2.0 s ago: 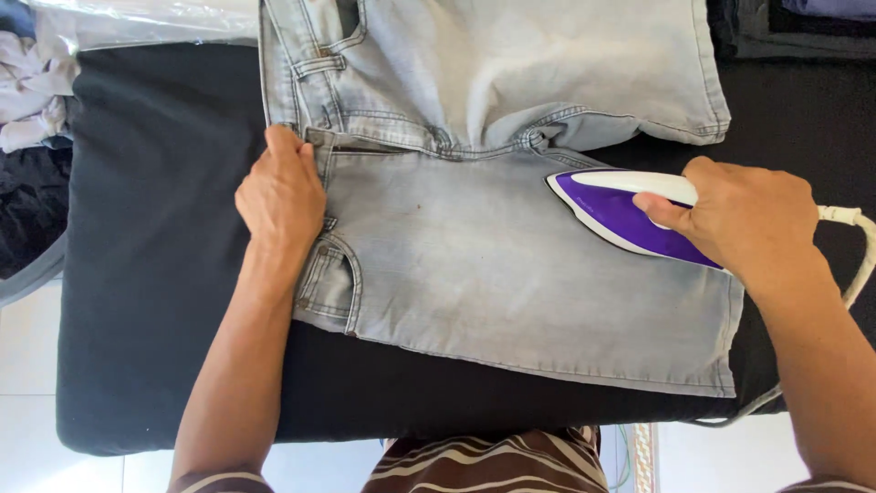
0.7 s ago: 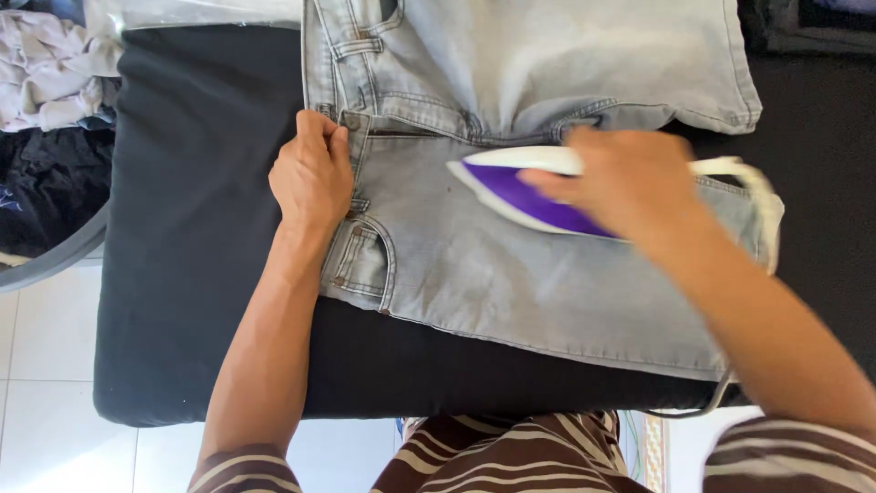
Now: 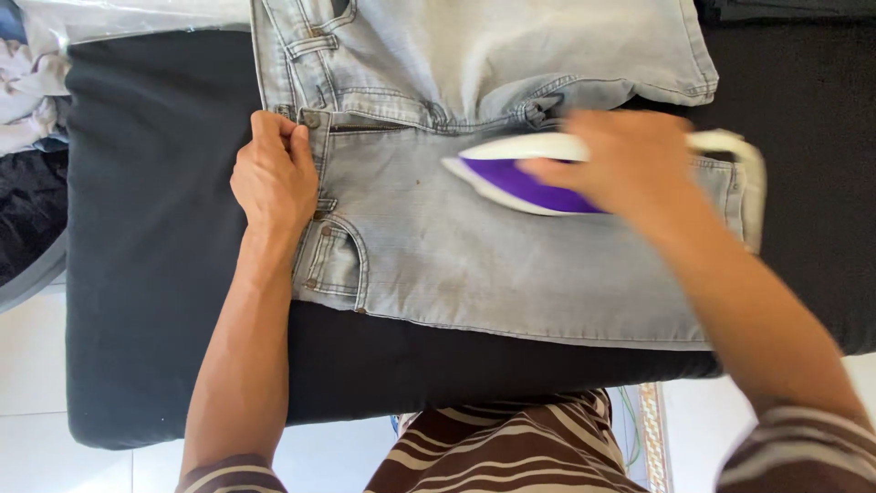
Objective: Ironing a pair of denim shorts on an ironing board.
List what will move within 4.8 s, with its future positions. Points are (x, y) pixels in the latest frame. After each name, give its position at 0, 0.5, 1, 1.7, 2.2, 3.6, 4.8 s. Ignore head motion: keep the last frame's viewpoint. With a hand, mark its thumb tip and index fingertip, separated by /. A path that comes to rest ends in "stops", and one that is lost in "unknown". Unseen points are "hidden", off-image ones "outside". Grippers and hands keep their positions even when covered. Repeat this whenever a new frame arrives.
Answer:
purple and white iron: (561, 175) (524, 174) (707, 220) (460, 208) (735, 281) (724, 229) (676, 217)
right hand: (528, 174)/(576, 150) (485, 172)/(535, 151) (695, 209)/(758, 208) (426, 205)/(486, 183) (719, 269)/(772, 275) (716, 208)/(786, 219) (659, 198)/(714, 206)

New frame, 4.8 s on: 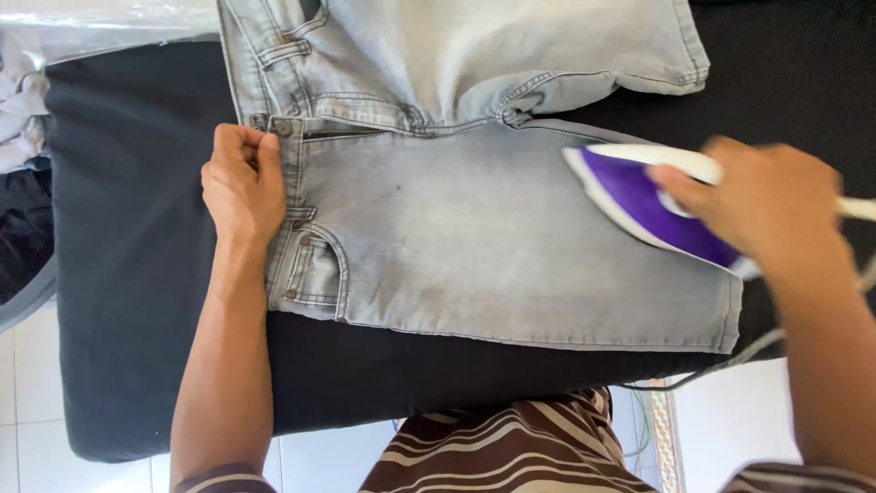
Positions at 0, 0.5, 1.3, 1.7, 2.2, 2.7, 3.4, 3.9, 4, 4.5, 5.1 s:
purple and white iron: (668, 203) (639, 206) (564, 197) (733, 251) (450, 188) (560, 214) (556, 202) (472, 187) (555, 183) (658, 241) (450, 237)
left hand: (272, 133)/(259, 144) (272, 132)/(259, 141) (272, 138)/(259, 149) (275, 134)/(262, 144) (266, 137)/(255, 146) (266, 138)/(254, 148) (263, 133)/(250, 145) (263, 139)/(251, 149) (264, 139)/(252, 149) (264, 137)/(252, 147) (254, 140)/(243, 149)
right hand: (649, 185)/(706, 189) (620, 193)/(681, 187) (531, 194)/(584, 180) (731, 223)/(780, 240) (417, 189)/(476, 163) (533, 211)/(586, 197) (526, 195)/(581, 179) (437, 188)/(491, 163) (524, 184)/(575, 165) (643, 222)/(698, 223) (425, 255)/(484, 226)

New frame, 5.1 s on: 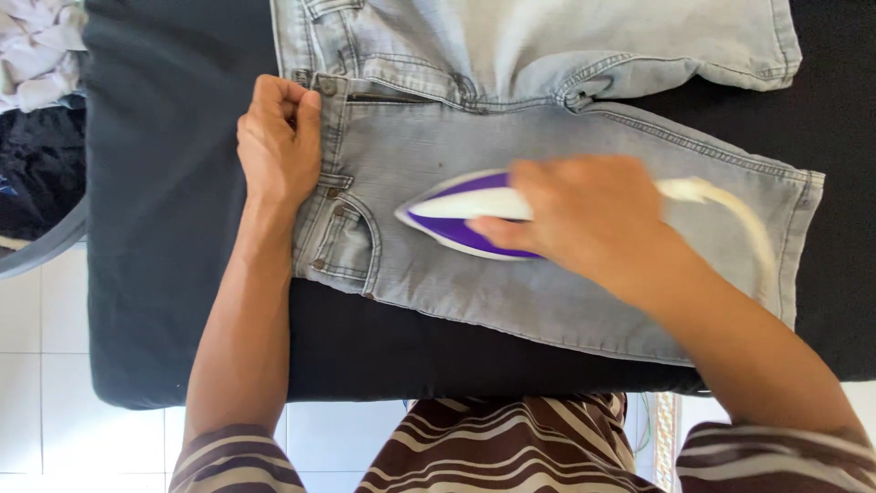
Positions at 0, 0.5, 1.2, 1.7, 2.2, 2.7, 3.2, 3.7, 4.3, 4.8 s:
light grey denim shorts: (534, 137) (529, 150) (528, 143) (528, 150) (526, 177) (525, 170) (526, 168) (540, 164) (523, 156) (517, 158)
purple and white iron: (509, 215) (757, 286) (461, 246) (469, 219) (636, 339) (529, 310) (606, 309) (670, 323) (540, 296) (822, 351)
left hand: (311, 94)/(299, 102) (317, 99)/(303, 110) (307, 97)/(294, 107) (312, 100)/(297, 110) (305, 110)/(296, 115) (298, 108)/(290, 113) (299, 109)/(290, 115) (316, 102)/(305, 109) (302, 108)/(294, 112) (302, 122)/(290, 122)
right hand: (481, 231)/(545, 207) (755, 272)/(806, 290) (421, 274)/(481, 237) (433, 243)/(498, 214) (623, 366)/(688, 355) (496, 336)/(563, 316) (575, 335)/(642, 311) (649, 341)/(713, 321) (506, 316)/(568, 296) (841, 333)/outside

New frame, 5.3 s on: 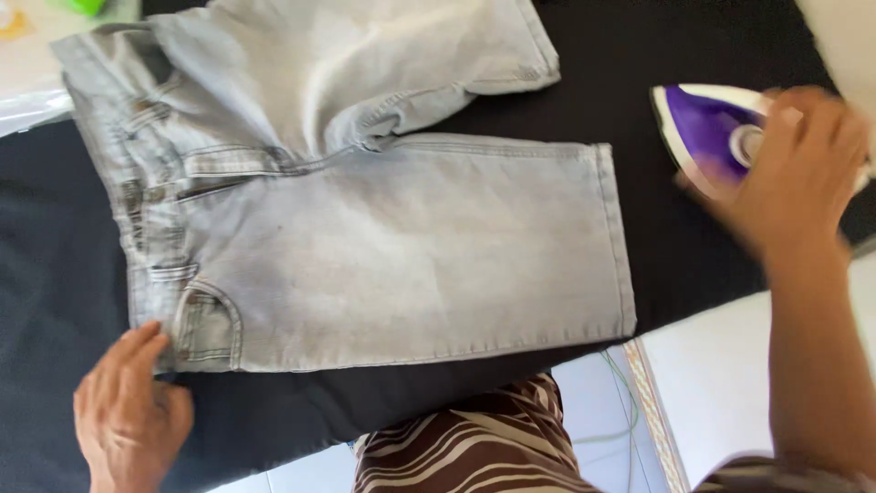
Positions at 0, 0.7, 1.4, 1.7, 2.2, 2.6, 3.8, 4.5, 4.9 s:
light grey denim shorts: (363, 185) (395, 261) (334, 186) (337, 196) (335, 176) (335, 172) (356, 227) (352, 227) (343, 228)
purple and white iron: (746, 144) (736, 170) stops
left hand: (158, 375)/(155, 336) (176, 466)/(177, 446) (97, 214)/(82, 218) (101, 215)/(92, 220) (100, 185)/(94, 188) (85, 194)/(68, 210) (236, 203)/(208, 157) (359, 280)/(326, 202) (447, 297)/(443, 225)
right hand: (696, 181)/(753, 144) (710, 355)/(708, 343) outside (442, 14)/outside outside (490, 17)/outside (484, 131)/(500, 84) (588, 191)/(605, 185) (588, 185)/(584, 177)

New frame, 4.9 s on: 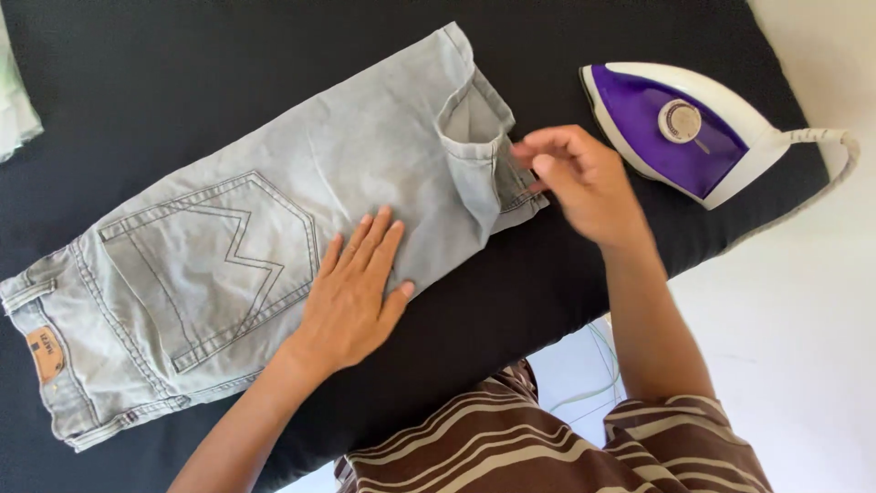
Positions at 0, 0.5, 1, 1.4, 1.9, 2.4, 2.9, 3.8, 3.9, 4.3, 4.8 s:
light grey denim shorts: (294, 246) (310, 243) (305, 241) (305, 238) (337, 245) (326, 247) (323, 254) (316, 244) (313, 252) stops
purple and white iron: (682, 130) (682, 130) (682, 130) (682, 130) (615, 128) (533, 125) (189, 231) (242, 217) (244, 212) (81, 272) (117, 248)
left hand: (412, 302)/(394, 229) (423, 318)/(387, 229) (251, 276)/(184, 221) (214, 281)/(149, 242) (57, 313)/(37, 336) (47, 282)/outside (28, 298)/outside (28, 291)/outside (10, 289)/outside outside outside
right hand: (532, 165)/(527, 157) (547, 190)/(543, 171) (535, 184)/(551, 174) (514, 192)/(538, 178) unknown

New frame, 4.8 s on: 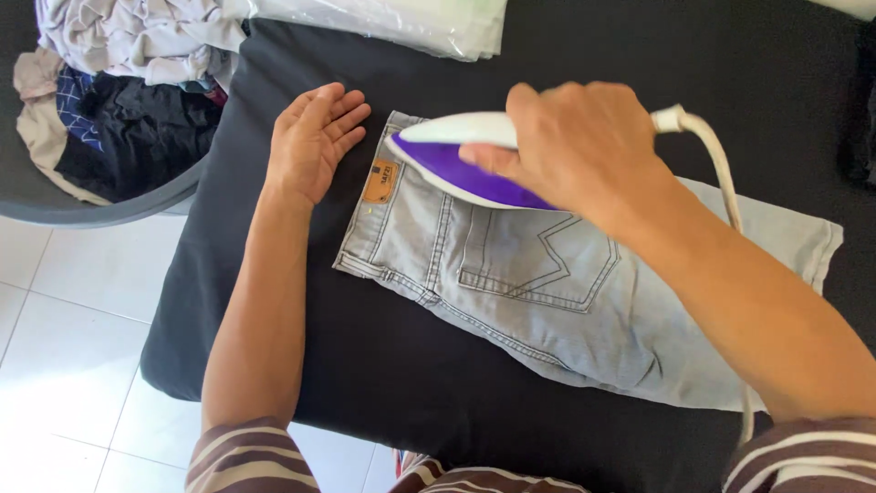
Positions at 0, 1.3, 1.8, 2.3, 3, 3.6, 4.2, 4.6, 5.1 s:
light grey denim shorts: (582, 271) (594, 259) (593, 255) (602, 256) (605, 262) stops
purple and white iron: (506, 160) (564, 243) (566, 243) (582, 306) (631, 204) (832, 280) (672, 209) outside (675, 224)
left hand: (326, 87)/(342, 85) (401, 134)/(395, 102) (399, 133)/(393, 102) (403, 128)/(397, 98) (485, 201)/(468, 133) (487, 198)/(471, 131) (484, 197)/(493, 149) (487, 194)/(494, 148) (485, 194)/(480, 137)
right hand: (469, 169)/(537, 147) (526, 259)/(594, 242) (540, 265)/(602, 242) (552, 323)/(612, 289) (594, 192)/(672, 187) (831, 270)/outside (629, 199)/(705, 188) (860, 266)/outside (641, 225)/(706, 204)

